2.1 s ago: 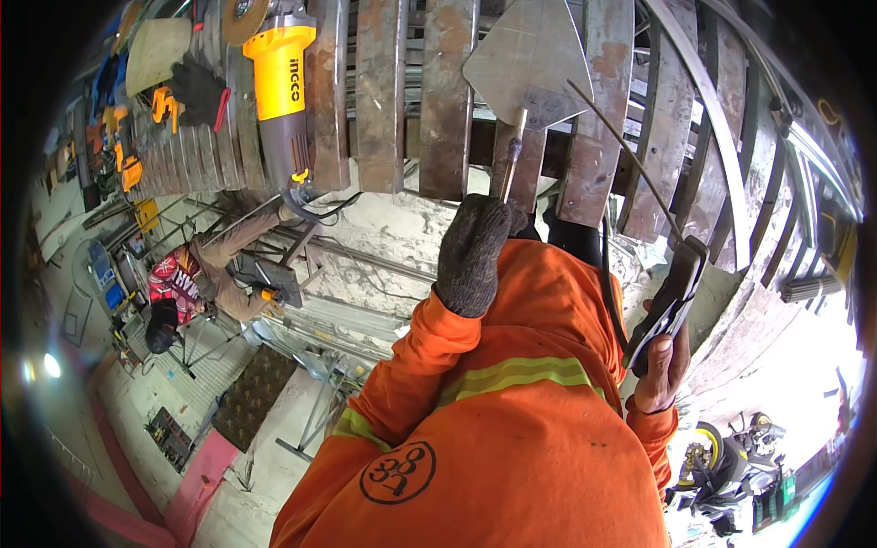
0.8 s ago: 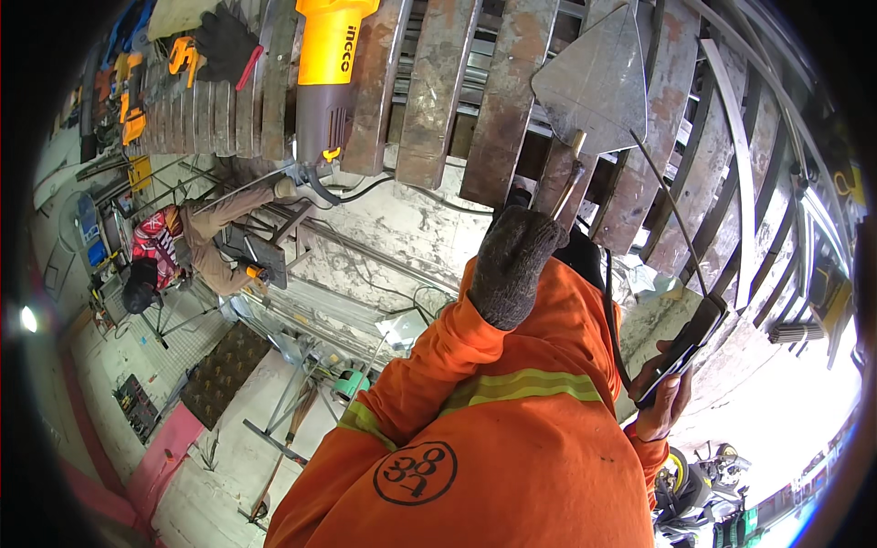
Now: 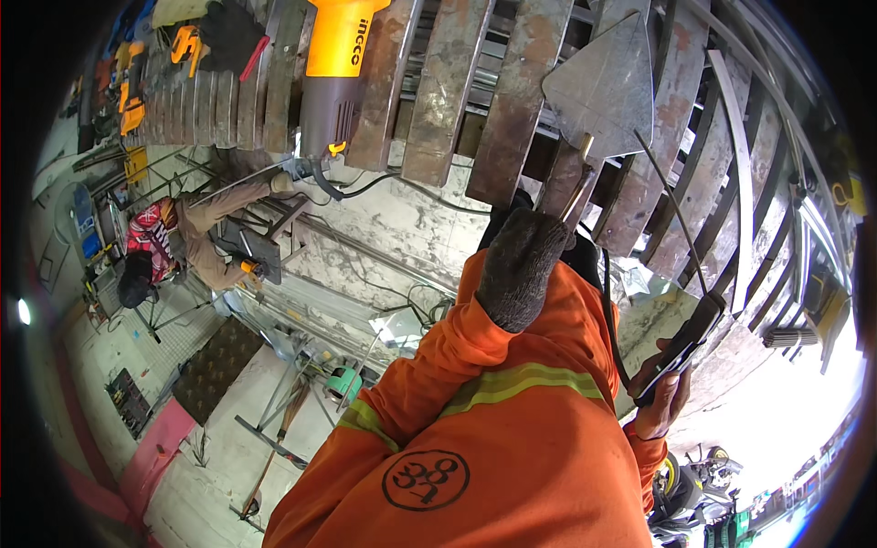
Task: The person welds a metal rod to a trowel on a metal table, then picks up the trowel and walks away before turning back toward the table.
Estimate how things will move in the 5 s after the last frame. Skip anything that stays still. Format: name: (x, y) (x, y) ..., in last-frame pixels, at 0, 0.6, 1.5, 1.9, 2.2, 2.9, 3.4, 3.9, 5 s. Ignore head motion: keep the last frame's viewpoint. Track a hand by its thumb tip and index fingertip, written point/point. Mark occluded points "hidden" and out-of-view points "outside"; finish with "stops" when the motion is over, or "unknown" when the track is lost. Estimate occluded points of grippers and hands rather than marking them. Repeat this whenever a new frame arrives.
short bent metal rod: (581, 179) (578, 177) (573, 177) (542, 167) (542, 165) (542, 166) (546, 167) (555, 172) (571, 173)
black welding electrode holder with electrode: (681, 348) (677, 342) (674, 341) (651, 332) (650, 332) (650, 331) (649, 331) (653, 335) (666, 336)
left hand: (550, 244)/(561, 235) (549, 251)/(569, 228) (547, 249)/(558, 236) (527, 227)/(533, 226) (521, 225)/(531, 224) (519, 225)/(530, 220) (525, 226)/(535, 223) (531, 228)/(540, 229) (546, 243)/(556, 230)
right hand: (677, 377)/(666, 342) (672, 374)/(659, 339) (675, 372)/(658, 341) (654, 367)/(634, 349) (655, 366)/(634, 350) (655, 366)/(633, 349) (654, 366)/(633, 349) (659, 364)/(637, 347) (668, 366)/(649, 342)

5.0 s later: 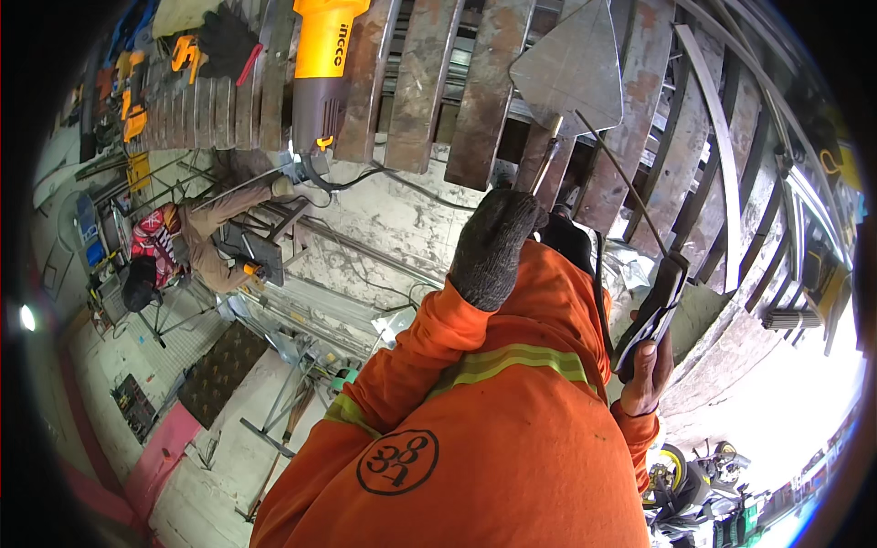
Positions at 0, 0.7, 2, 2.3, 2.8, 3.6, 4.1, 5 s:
short bent metal rod: (548, 155) (549, 155) (549, 155) (543, 155) (552, 155) (548, 156) (531, 151) (529, 151)
black welding electrode holder with electrode: (655, 314) (656, 313) (658, 382) (658, 365) (661, 362) (664, 343) (631, 313) (628, 310)
left hand: (527, 224)/(537, 211) (526, 227)/(541, 206) (521, 231)/(534, 200) (524, 225)/(535, 203) (525, 231)/(536, 209) (523, 221)/(530, 216) (511, 215)/(521, 205) (506, 220)/(516, 203)
right hand: (658, 343)/(639, 322) (660, 343)/(641, 322) (656, 405)/(644, 395) (650, 390)/(640, 387) (654, 389)/(643, 382) (659, 374)/(646, 342) (634, 348)/(619, 328) (631, 347)/(616, 332)

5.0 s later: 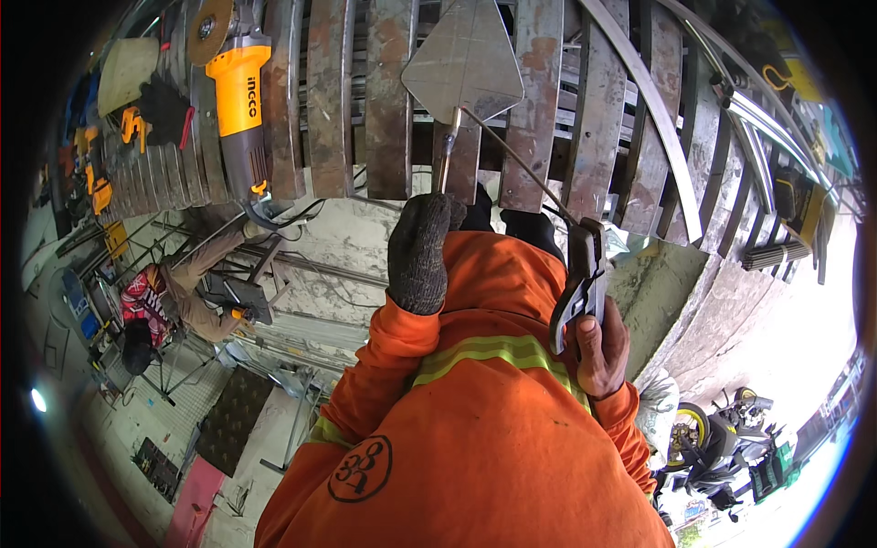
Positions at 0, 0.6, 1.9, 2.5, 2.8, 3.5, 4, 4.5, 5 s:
pointed steel trowel blade: (463, 63) (463, 63) (463, 63) (463, 63) (455, 64) (402, 28) (447, 109) (481, 123) (489, 120)
short bent metal rod: (448, 149) (446, 150) (450, 150) (512, 144) (440, 144) (293, 44) (385, 6) (458, 34) (455, 34)
black welding electrode holder with electrode: (581, 284) (580, 283) (618, 285) (665, 286) (676, 285) (692, 276) (695, 286) (636, 276) (608, 254)
left hand: (440, 221)/(447, 203) (437, 210)/(450, 211) (442, 214)/(452, 203) (498, 215)/(516, 207) (413, 191)/(435, 196) (210, 81)/(229, 58) outside outside (453, 156)/(444, 165)
right hand: (588, 321)/(576, 307) (591, 316)/(580, 316) (622, 321)/(605, 305) (662, 323)/(649, 287) (674, 321)/(662, 282) (695, 311)/(670, 270) (697, 317)/(673, 296) (642, 310)/(615, 300) (615, 291)/(592, 272)

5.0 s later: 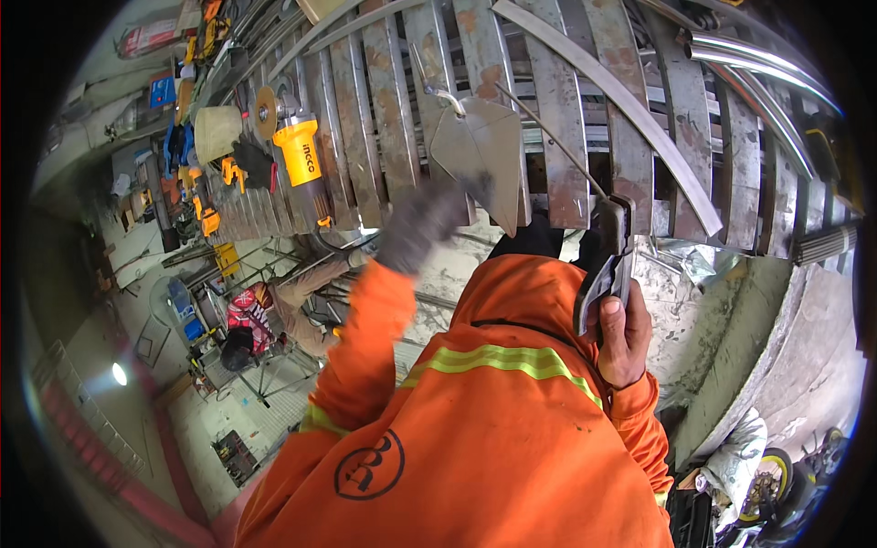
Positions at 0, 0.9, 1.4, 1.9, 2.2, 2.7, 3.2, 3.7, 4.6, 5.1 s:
black welding electrode holder with electrode: (608, 262) (575, 237) (569, 238) (567, 237) (566, 236) (560, 235) stops
left hand: (449, 188)/(453, 196) (486, 207)/(498, 222) (486, 203)/(496, 218) (483, 204)/(496, 208) (481, 204)/(498, 210) (485, 205)/(495, 213) (484, 204)/(500, 211) (487, 204)/(497, 209) (489, 202)/(495, 216) (487, 204)/(492, 222)
right hand: (612, 299)/(599, 283) (583, 273)/(573, 260) (578, 271)/(568, 260) (578, 270)/(568, 260) (579, 268)/(567, 258) (574, 271)/(568, 254) (569, 275)/(568, 254) stops

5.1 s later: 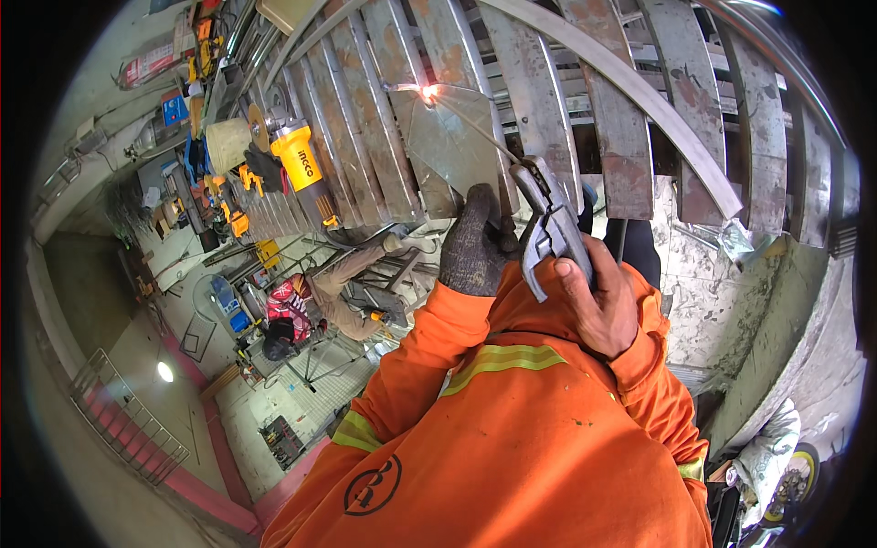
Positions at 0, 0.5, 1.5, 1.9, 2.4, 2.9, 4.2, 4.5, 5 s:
left hand: (481, 191)/(488, 209) (478, 191)/(493, 192) (473, 194)/(488, 190) (481, 190)/(491, 195) (474, 192)/(492, 196) (475, 193)/(492, 191) (479, 191)/(485, 201) (475, 189)/(494, 185) (473, 188)/(494, 191)

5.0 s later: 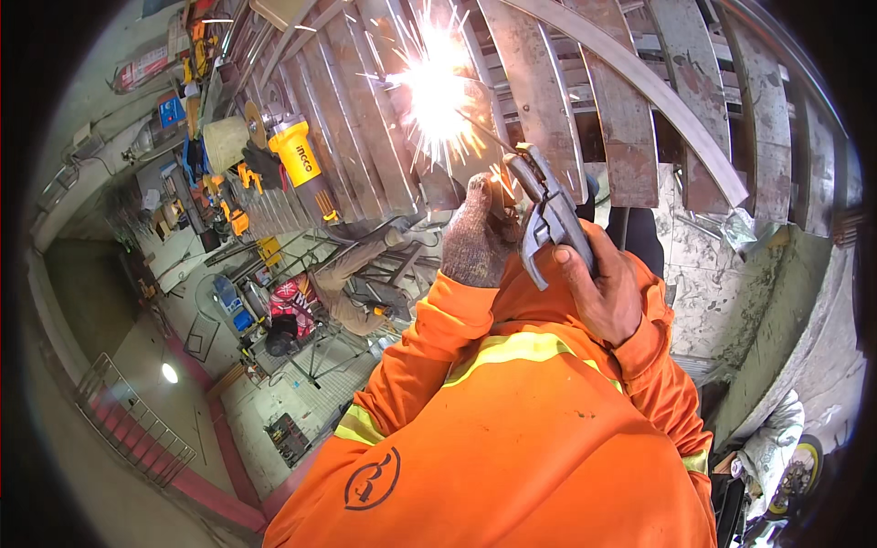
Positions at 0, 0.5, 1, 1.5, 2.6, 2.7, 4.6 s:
pointed steel trowel blade: (451, 130) (452, 131) (462, 140) (328, 120) stops
short bent metal rod: (406, 78) (408, 79) (432, 81) (392, 73) stops
black welding electrode holder with electrode: (548, 214) (547, 213) (603, 214) (642, 275) (561, 220) (558, 218) (558, 215)
left hand: (475, 179)/(496, 182) (476, 186)/(495, 183) (481, 202)/(493, 212) (294, 178)/(302, 179) (253, 117)/(257, 101) (258, 122)/(261, 99) (266, 132)/(255, 112)
right hand: (559, 255)/(566, 228) (560, 254)/(566, 227) (604, 262)/(609, 236) (632, 332)/(651, 289) (565, 284)/(592, 236) (561, 284)/(589, 234) (562, 279)/(579, 238)

